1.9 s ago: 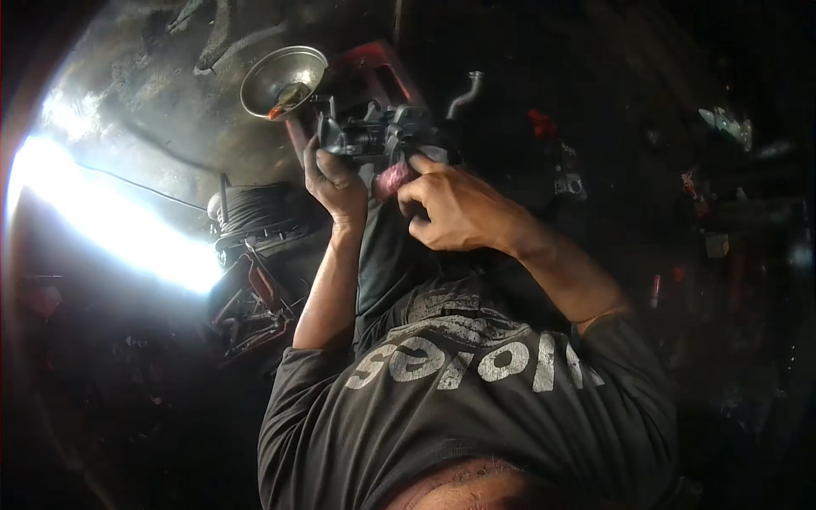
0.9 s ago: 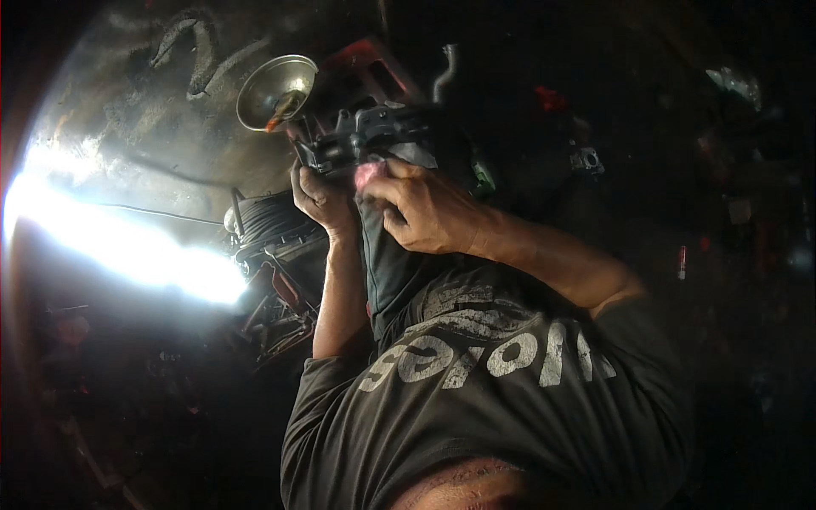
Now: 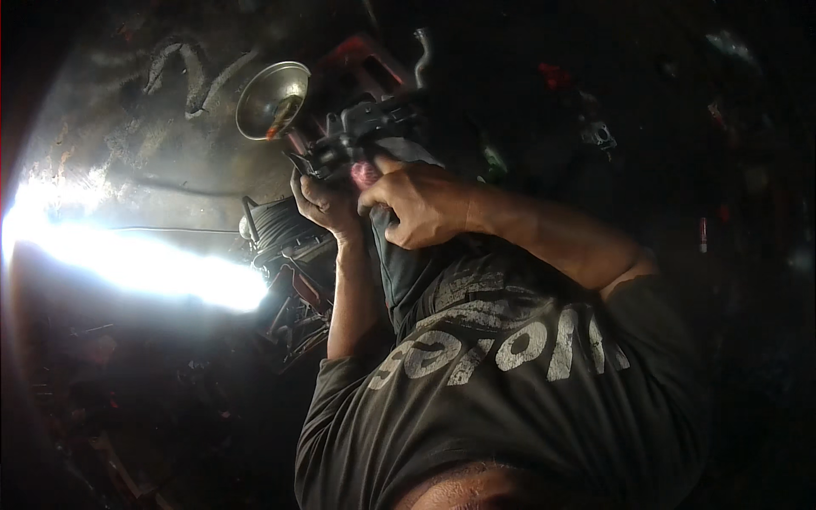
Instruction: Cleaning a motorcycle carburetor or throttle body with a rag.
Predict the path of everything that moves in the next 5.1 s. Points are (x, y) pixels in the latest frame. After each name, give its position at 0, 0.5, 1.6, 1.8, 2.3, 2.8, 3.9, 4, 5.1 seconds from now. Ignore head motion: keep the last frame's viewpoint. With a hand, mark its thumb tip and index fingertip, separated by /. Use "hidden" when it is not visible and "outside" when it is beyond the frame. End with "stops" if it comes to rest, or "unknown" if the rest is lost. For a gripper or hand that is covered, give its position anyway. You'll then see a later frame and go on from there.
grey metal throttle body: (356, 138) (363, 134) (368, 131) (367, 133) (362, 133) (372, 127) (388, 123) (389, 122) (400, 122)
red and white patterned rag: (367, 171) (382, 170) (387, 178) (381, 176) (384, 181) (416, 182) (438, 135) (440, 136) (442, 114)
left hand: (306, 179)/(320, 163) (311, 169)/(317, 150) (308, 165)/(318, 147) (308, 164)/(317, 148) (306, 168)/(316, 152) (317, 146)/(317, 131) (326, 117)/(334, 117) (327, 104)/(339, 107) (343, 103)/(347, 98)
right hand: (396, 227)/(370, 205) (414, 218)/(400, 210) (413, 242)/(382, 213) (405, 233)/(381, 203) (426, 221)/(397, 196) (449, 186)/(441, 174) (439, 132)/(432, 121) (442, 132)/(436, 120) (463, 126)/(442, 109)

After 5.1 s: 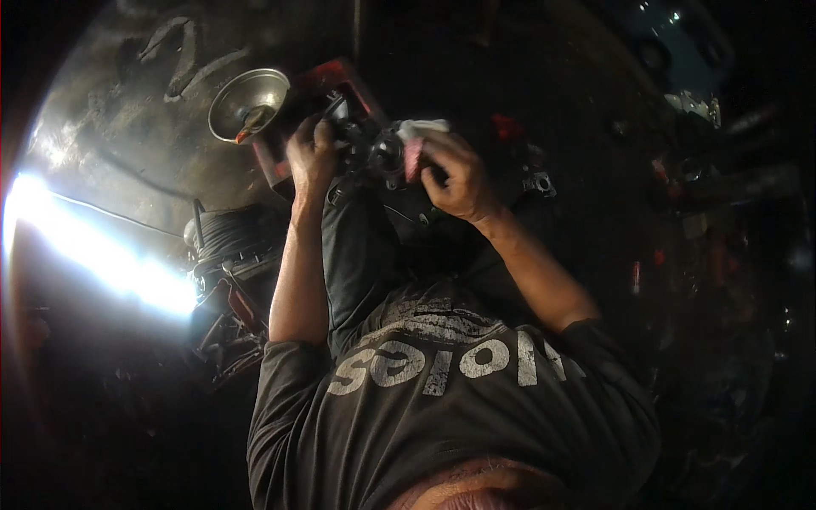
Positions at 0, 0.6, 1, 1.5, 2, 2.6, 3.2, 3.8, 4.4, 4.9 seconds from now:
grey metal throttle body: (370, 149) (379, 149) (374, 146) (368, 151) (369, 143) (365, 137) (364, 140) (347, 131) (337, 135) (367, 145)
red and white patterned rag: (416, 148) (410, 168) (402, 169) (389, 180) (405, 175) (412, 154) (459, 165) (375, 152) (390, 163) (408, 184)
left hand: (323, 121)/(326, 117) (351, 127)/(351, 113) (341, 126)/(338, 113) (339, 131)/(337, 115) (342, 126)/(338, 114) (327, 126)/(326, 129) (330, 142)/(319, 142) (304, 135)/(318, 144) (302, 142)/(304, 146) (329, 134)/(327, 121)
right hand: (431, 161)/(417, 143) (424, 172)/(410, 170) (411, 169)/(407, 169) (405, 185)/(401, 179) (413, 175)/(405, 123) (418, 158)/(405, 124) (437, 177)/(446, 148) (373, 190)/(367, 161) (372, 167)/(368, 156) (428, 190)/(419, 181)

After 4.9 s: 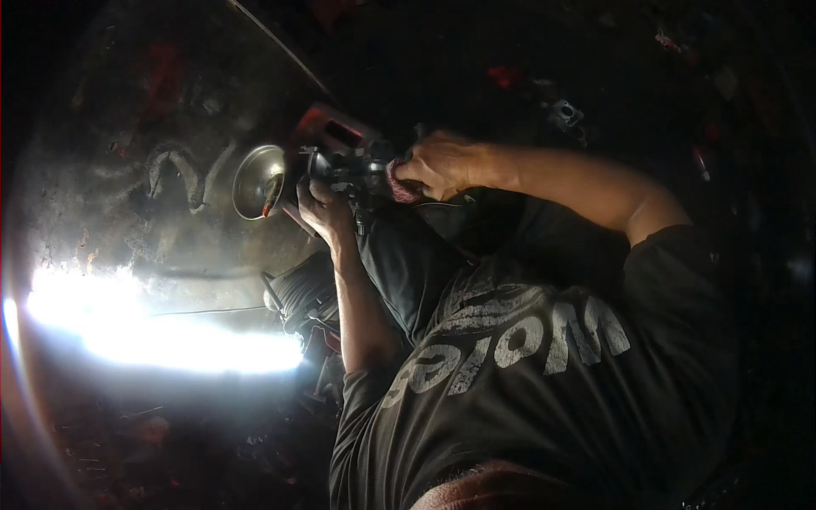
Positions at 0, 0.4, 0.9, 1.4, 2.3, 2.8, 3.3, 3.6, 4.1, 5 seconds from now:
grey metal throttle body: (353, 171) (352, 172) (358, 174) (356, 182) (355, 185) (362, 182) (356, 192) (359, 196) (358, 189) (359, 196)
red and white patterned rag: (402, 185) (397, 183) (404, 207) (392, 210) (410, 211) (402, 205) (400, 210) (400, 214) (395, 213) (393, 216)
left hand: (315, 181)/(312, 169) (321, 184)/(311, 177) (320, 185)/(312, 173) (312, 193)/(310, 181) (315, 198)/(307, 190) (324, 201)/(318, 187) (316, 213)/(306, 199) (314, 212)/(307, 201) (318, 206)/(311, 198) (319, 198)/(308, 185)
right hand: (422, 181)/(411, 177) (423, 187)/(411, 180) (417, 222)/(412, 206) (413, 228)/(400, 200) (391, 235)/(389, 218) (397, 225)/(390, 196) (400, 243)/(403, 209) (409, 236)/(410, 207) (393, 239)/(396, 216) (396, 232)/(397, 213)

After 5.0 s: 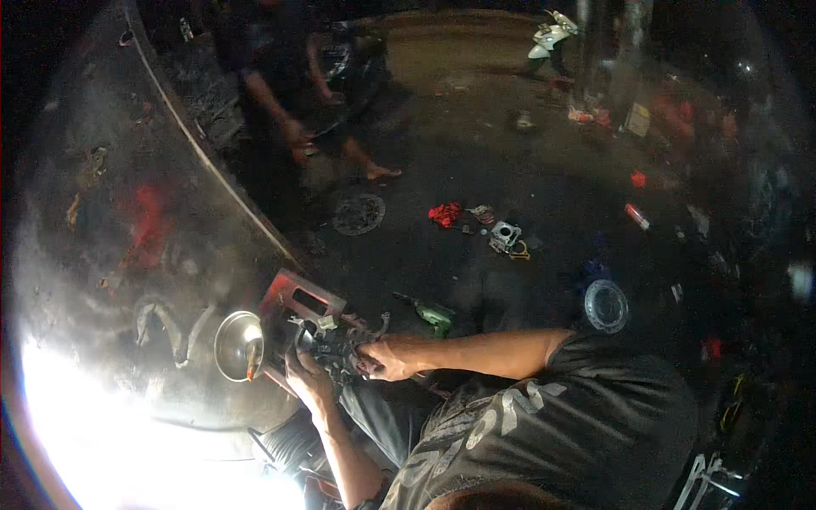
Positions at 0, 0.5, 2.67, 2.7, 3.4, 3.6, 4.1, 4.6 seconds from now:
left hand: (301, 353)/(289, 342) (295, 348)/(288, 337) (303, 314)/(290, 331) (302, 314)/(291, 334) (304, 313)/(294, 330) (303, 312)/(292, 324) (301, 317)/(292, 338) (302, 316)/(292, 330)
right hand: (372, 377)/(370, 361) (360, 362)/(362, 355) (367, 379)/(356, 366) (366, 379)/(354, 365) (389, 376)/(375, 372) (388, 362)/(380, 361) (388, 353)/(374, 348) (383, 363)/(371, 364)

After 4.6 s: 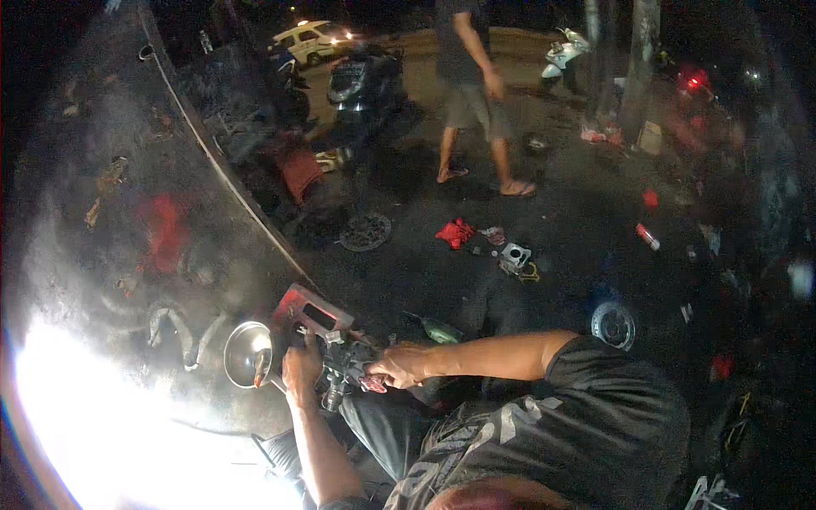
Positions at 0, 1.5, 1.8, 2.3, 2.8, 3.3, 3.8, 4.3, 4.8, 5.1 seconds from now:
red and white patterned rag: (374, 379) (372, 370) (370, 387) (382, 373) (377, 349) (391, 365) (373, 365) (363, 359) (406, 359) (405, 358)
right hand: (389, 378)/(377, 379) (376, 386)/(367, 377) (378, 409)/(372, 394) (391, 384)/(371, 373) (379, 384)/(366, 373) (384, 362)/(375, 351) (366, 358)/(359, 345) (374, 366)/(360, 358) (392, 341)/(389, 345) (390, 334)/(391, 348)

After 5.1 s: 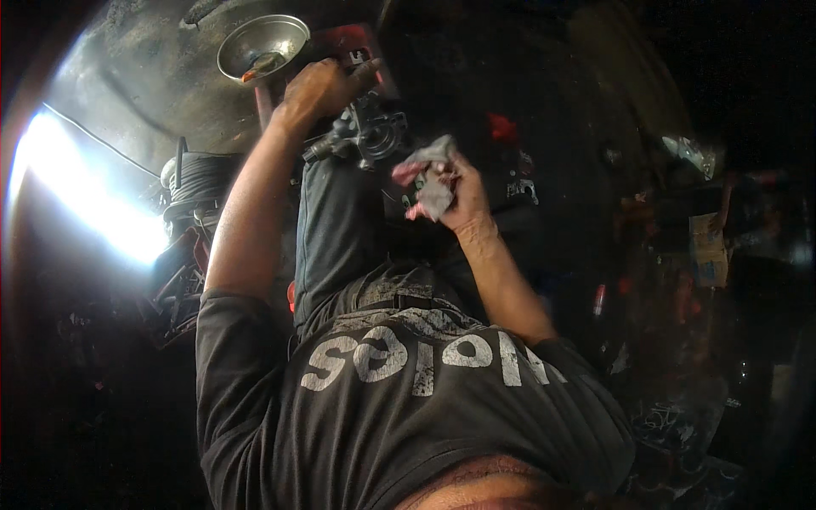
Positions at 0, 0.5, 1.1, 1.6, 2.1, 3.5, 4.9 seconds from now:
grey metal throttle body: (366, 130) (366, 125) (361, 129) (362, 125) (359, 128) (354, 132) (343, 149)
red and white patterned rag: (430, 178) (398, 191) (392, 194) (392, 177) (392, 153) (400, 161) (413, 145)
left hand: (376, 67)/(347, 74) (387, 69)/(355, 74) (378, 70)/(343, 78) (378, 67)/(352, 70) (377, 68)/(351, 71) (324, 88)/(319, 91) (287, 148)/(302, 150)
right hand: (441, 145)/(428, 158) (373, 172)/(371, 156) (374, 173)/(371, 149) (376, 181)/(371, 152) (401, 171)/(387, 156) (405, 132)/(395, 131) (410, 158)/(405, 141)

